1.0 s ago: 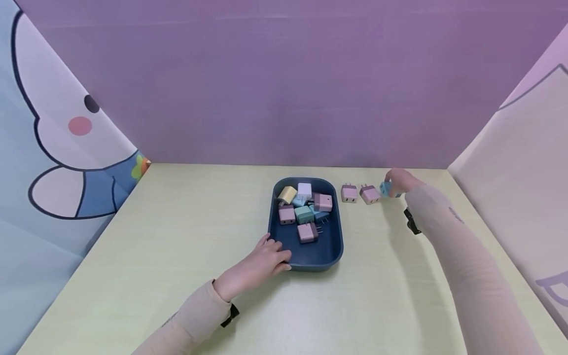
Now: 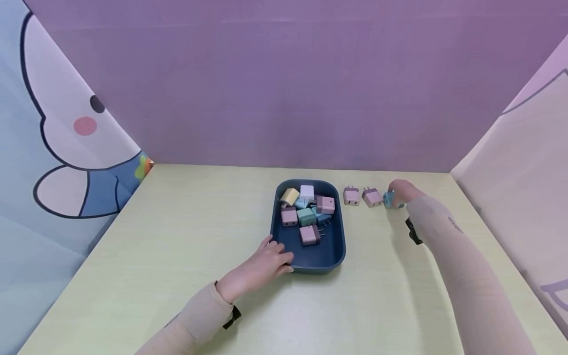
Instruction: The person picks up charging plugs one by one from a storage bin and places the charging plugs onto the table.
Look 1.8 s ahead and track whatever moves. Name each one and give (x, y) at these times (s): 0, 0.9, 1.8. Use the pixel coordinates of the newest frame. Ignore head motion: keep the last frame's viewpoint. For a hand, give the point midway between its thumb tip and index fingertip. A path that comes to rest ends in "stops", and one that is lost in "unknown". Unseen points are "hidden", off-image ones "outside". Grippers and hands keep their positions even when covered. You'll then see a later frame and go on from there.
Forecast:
right hand: (392, 199) (392, 198) (384, 188)

